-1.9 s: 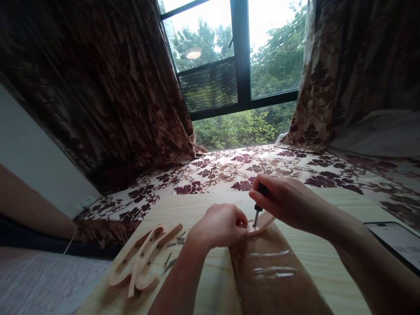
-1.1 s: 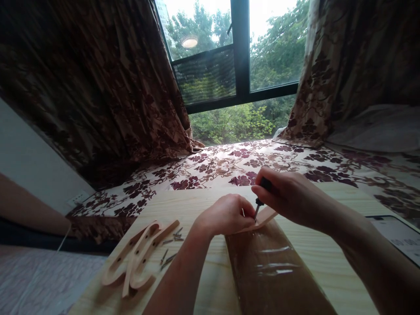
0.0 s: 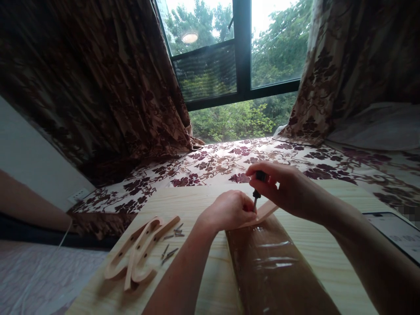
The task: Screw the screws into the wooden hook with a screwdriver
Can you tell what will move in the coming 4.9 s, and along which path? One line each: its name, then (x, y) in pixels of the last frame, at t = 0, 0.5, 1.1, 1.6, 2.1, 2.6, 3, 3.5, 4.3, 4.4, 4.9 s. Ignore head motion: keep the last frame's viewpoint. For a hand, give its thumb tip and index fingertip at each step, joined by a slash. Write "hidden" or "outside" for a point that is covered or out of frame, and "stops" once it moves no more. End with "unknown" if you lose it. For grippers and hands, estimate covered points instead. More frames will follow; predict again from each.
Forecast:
curved wooden hook: (255, 220) (256, 220) (257, 221) (257, 222) (258, 222) (259, 222) (260, 221) (261, 223) (263, 224) (262, 225) (266, 221)
left hand: (251, 218)/(253, 222) (252, 218)/(255, 222) (253, 219)/(255, 222) (254, 218)/(255, 222) (254, 218)/(256, 222) (253, 217)/(255, 222) (253, 218)/(256, 222) (258, 221)/(257, 223) (260, 223)/(259, 225) (258, 221)/(258, 224) (265, 231)/(260, 224)
right hand: (253, 183)/(246, 178) (253, 183)/(247, 177) (249, 182)/(251, 178) (247, 183)/(249, 181) (252, 181)/(252, 180) (253, 183)/(245, 175) (252, 182)/(247, 175) (252, 182)/(251, 179) (255, 185)/(257, 183) (256, 186)/(254, 183) (254, 183)/(250, 175)

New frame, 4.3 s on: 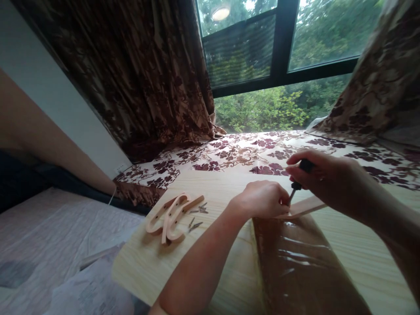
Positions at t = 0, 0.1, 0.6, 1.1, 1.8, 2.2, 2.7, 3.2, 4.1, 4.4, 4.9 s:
small black-handled screwdriver: (298, 182) (297, 182) (296, 179) (300, 183) (302, 183) (302, 183) (300, 184) (299, 184) (298, 183) (299, 184) (306, 179)
left hand: (287, 211)/(285, 212) (285, 209)/(284, 212) (292, 219)/(286, 212) (286, 214)/(285, 214) stops
right hand: (291, 171)/(292, 170) (291, 173)/(289, 170) (290, 170)/(285, 162) (292, 176)/(293, 176) (295, 177)/(301, 180) (293, 178)/(296, 176) (293, 178)/(294, 176) (293, 179)/(287, 171) (294, 176)/(287, 169) (292, 178)/(289, 171) (295, 168)/(304, 172)

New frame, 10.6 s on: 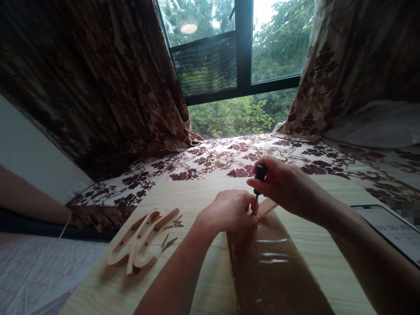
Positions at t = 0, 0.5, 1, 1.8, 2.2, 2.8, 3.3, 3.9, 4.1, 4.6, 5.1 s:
right hand: (251, 183)/(258, 180) (253, 184)/(256, 181) (254, 183)/(256, 181) (256, 184)/(259, 183) (255, 185)/(259, 183) (254, 189)/(248, 178) (254, 187)/(250, 174) (252, 184)/(250, 176) (252, 185)/(250, 176) (252, 185)/(252, 179) (254, 184)/(253, 180)

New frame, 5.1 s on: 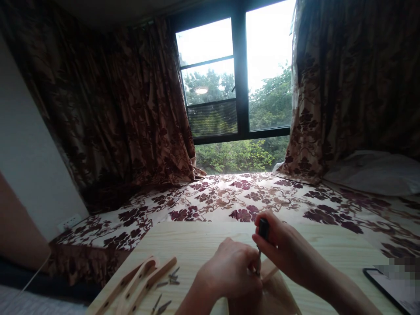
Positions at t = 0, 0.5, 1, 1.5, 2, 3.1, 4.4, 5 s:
right hand: (259, 236)/(258, 231) (260, 238)/(259, 233) (260, 238)/(259, 232) (259, 237)/(259, 233) (259, 239)/(259, 235) (260, 240)/(255, 235) (256, 240)/(263, 244) (257, 237)/(261, 238)

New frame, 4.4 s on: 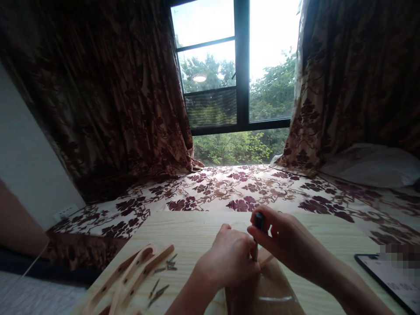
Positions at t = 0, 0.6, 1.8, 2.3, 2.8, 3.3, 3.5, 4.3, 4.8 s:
small black-handled screwdriver: (258, 233) (258, 232) (259, 230) (259, 230) (298, 198) (280, 235) (278, 235) (277, 234) (277, 227)
curved wooden hook: (262, 260) (262, 258) (263, 258) (262, 259) (258, 260) (254, 261) (253, 260) (252, 260) (261, 258)
left hand: (255, 265)/(255, 266) (254, 264)/(253, 267) (255, 262)/(256, 266) (255, 264)/(255, 266) (254, 269)/(253, 240) (236, 270)/(241, 257) (234, 269)/(240, 257) (236, 273)/(239, 256) (253, 259)/(257, 265)
right hand: (254, 229)/(260, 232) (254, 226)/(259, 226) (254, 227)/(263, 230) (255, 227)/(263, 230) (287, 201)/(285, 205) (274, 247)/(275, 251) (275, 245)/(274, 249) (269, 243)/(274, 250) (267, 231)/(272, 239)

